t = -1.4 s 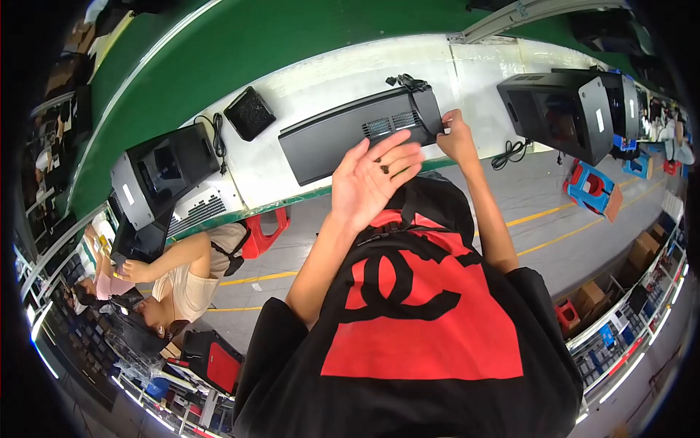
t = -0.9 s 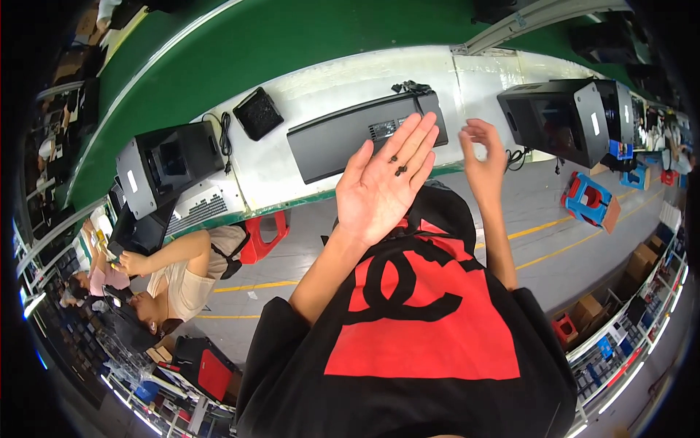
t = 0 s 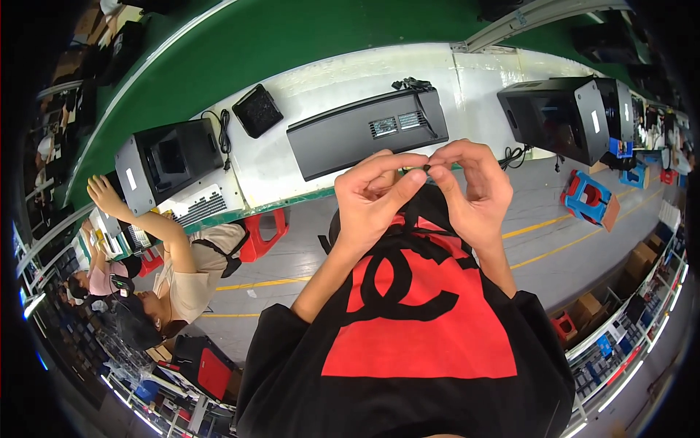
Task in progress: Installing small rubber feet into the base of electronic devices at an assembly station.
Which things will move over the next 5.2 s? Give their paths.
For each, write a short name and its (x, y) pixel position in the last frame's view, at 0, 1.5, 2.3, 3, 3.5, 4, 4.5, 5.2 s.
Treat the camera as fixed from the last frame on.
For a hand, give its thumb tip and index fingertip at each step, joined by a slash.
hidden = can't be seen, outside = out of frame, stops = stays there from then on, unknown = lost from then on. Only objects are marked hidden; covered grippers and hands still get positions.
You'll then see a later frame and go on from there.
bunch of small black rubber feet: (424, 168) hidden hidden (377, 162) (380, 168) (382, 174) hidden hidden
left hand: (419, 174)/(417, 153) (394, 162)/(402, 172) (382, 160)/(391, 169) (346, 138)/(398, 120) (351, 157)/(379, 154) (370, 175)/(383, 171) (359, 172)/(371, 176) (324, 187)/(334, 191)
right hand: (434, 169)/(440, 152) (438, 143)/(441, 141) (434, 149)/(435, 147) (393, 167)/(388, 154) (399, 168)/(400, 161) (388, 176)/(391, 170) (387, 160)/(386, 159) (383, 156)/(379, 152)

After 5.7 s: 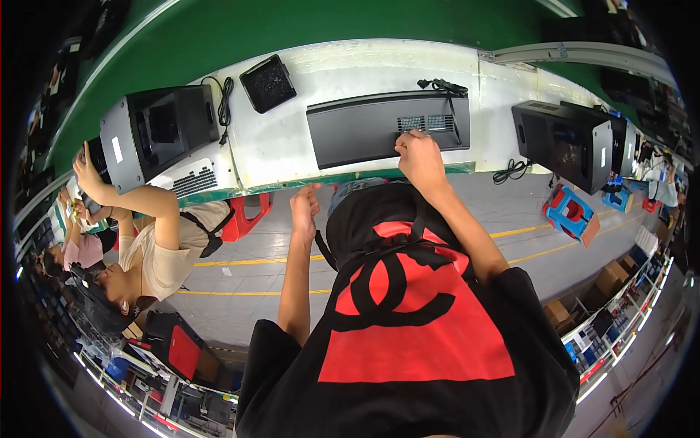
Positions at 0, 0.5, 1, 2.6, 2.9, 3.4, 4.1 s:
black electronic device with vents: (388, 128) (388, 128) (388, 128) (388, 128) (388, 128) (385, 126) (406, 114)
left hand: (310, 184)/(320, 186) (361, 184)/(374, 184) (386, 196)/(394, 192) (300, 146)/(311, 146) (307, 144)/(316, 142) (309, 139)/(315, 136) (308, 108)/(310, 133)
right hand: (404, 150)/(403, 147) (400, 180)/(403, 174) (405, 196)/(408, 189) (402, 149)/(407, 140) (405, 146)/(407, 135) (475, 133)/(475, 129) (477, 110)/(472, 111)

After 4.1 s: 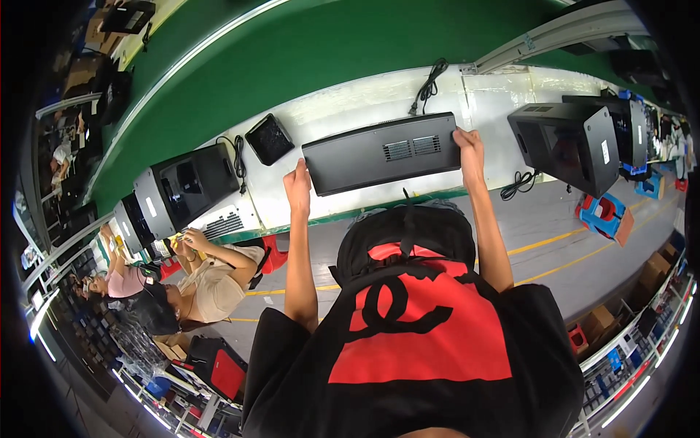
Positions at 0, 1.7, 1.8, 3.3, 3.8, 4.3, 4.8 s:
bunch of small black rubber feet: hidden (414, 189) (415, 188) (374, 174) (367, 191) (369, 183) (372, 178)
left hand: (300, 160)/(305, 181) (406, 190)/(413, 189) (407, 190)/(415, 189) (358, 151)/(391, 147) (328, 172)/(374, 142) (344, 176)/(377, 155) (365, 175)/(374, 173)
right hand: (458, 131)/(455, 133) (428, 193)/(428, 189) (428, 194)/(429, 189) (455, 119)/(453, 110) (394, 180)/(392, 164) (381, 192)/(377, 187) (376, 178)/(374, 172)

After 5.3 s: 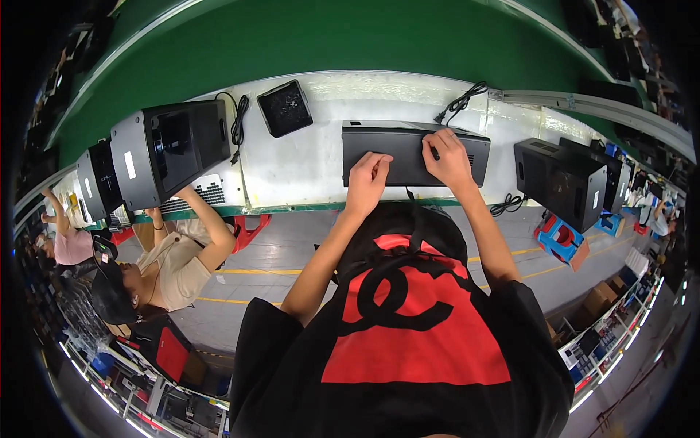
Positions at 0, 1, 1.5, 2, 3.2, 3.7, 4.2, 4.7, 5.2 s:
black electronic device with vents: (413, 153) (413, 153) (421, 138) (475, 11) (564, 72) stops
black electronic device with vents: (167, 151) (167, 151) (167, 151) (167, 151) (107, 76) (567, 144) (433, 156) (399, 153) (406, 157)
bundled black power cord: (238, 124) (238, 124) (238, 124) (238, 124) (241, 38) (439, 121) (505, 172) (464, 114) (458, 121)
left hand: (387, 160)/(390, 159) (339, 160)/(329, 147) (303, 105)/(320, 116) (279, 104)/(291, 91) (65, 127)/(72, 85) (575, 153)/(586, 131) (358, 141)/(364, 139) (333, 160)/(335, 157) (335, 161)/(341, 159)
right hand: (430, 142)/(430, 141) (466, 118)/(462, 118) (505, 96)/(481, 99) outside (473, 97)/(453, 96) (482, 125)/(471, 116) (499, 181)/(496, 173) (471, 139)/(469, 139) (462, 131)/(468, 140)

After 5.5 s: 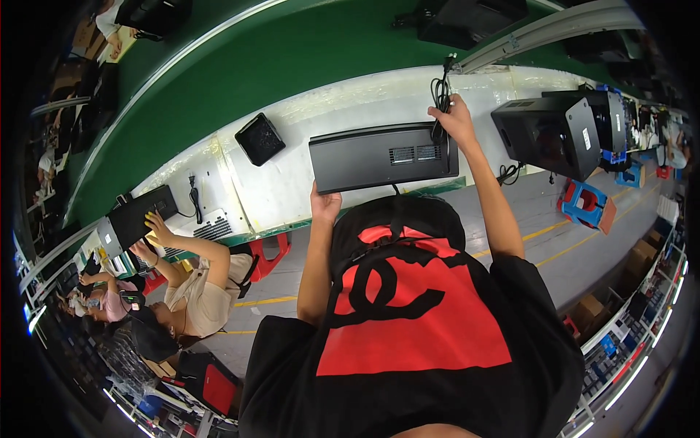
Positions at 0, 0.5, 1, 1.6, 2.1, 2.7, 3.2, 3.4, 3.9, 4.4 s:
black electronic device with vents: (383, 157) (388, 156) (362, 133) stops
bundled black power cord: (441, 96) (440, 115) (413, 88) stops
bunch of small black rubber feet: hidden hidden hidden hidden hidden hidden (256, 141) (316, 163) (389, 183) (412, 178)
left hand: (317, 178)/(321, 175) (304, 172)/(314, 175) (294, 138)/(297, 136) (278, 146)/(276, 137) (270, 144)/(271, 138) (269, 142)/(270, 143) (254, 141)/(256, 136) (312, 170)/(314, 156) (383, 189)/(381, 173) (409, 183)/(411, 172)
right hand: (428, 108)/(438, 106) (464, 130)/(452, 132) (435, 95)/(427, 101) (478, 157)/(478, 152) (482, 186)/(484, 180) (474, 190)/(475, 184) (477, 188)/(478, 181) (421, 174)/(417, 166) (405, 182)/(406, 173) (436, 178)/(439, 173)

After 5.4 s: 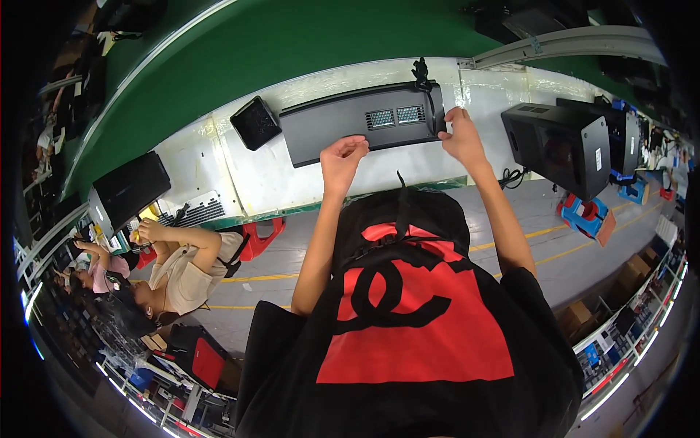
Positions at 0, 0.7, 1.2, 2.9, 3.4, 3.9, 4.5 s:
bunch of small black rubber feet: hidden (391, 184) (407, 186) (362, 175) (366, 196) hidden hidden
left hand: (365, 143)/(363, 138) (387, 183)/(395, 171) (404, 190)/(406, 180) (354, 174)/(359, 160) (355, 192)/(359, 177) (359, 180)/(368, 177) (329, 178)/(341, 176)
right hand: (445, 131)/(451, 120) (424, 185)/(426, 174) (421, 189)/(422, 185) (430, 142)/(432, 140) (385, 204)/(378, 196) (383, 184)/(382, 180) (377, 147)/(377, 146)

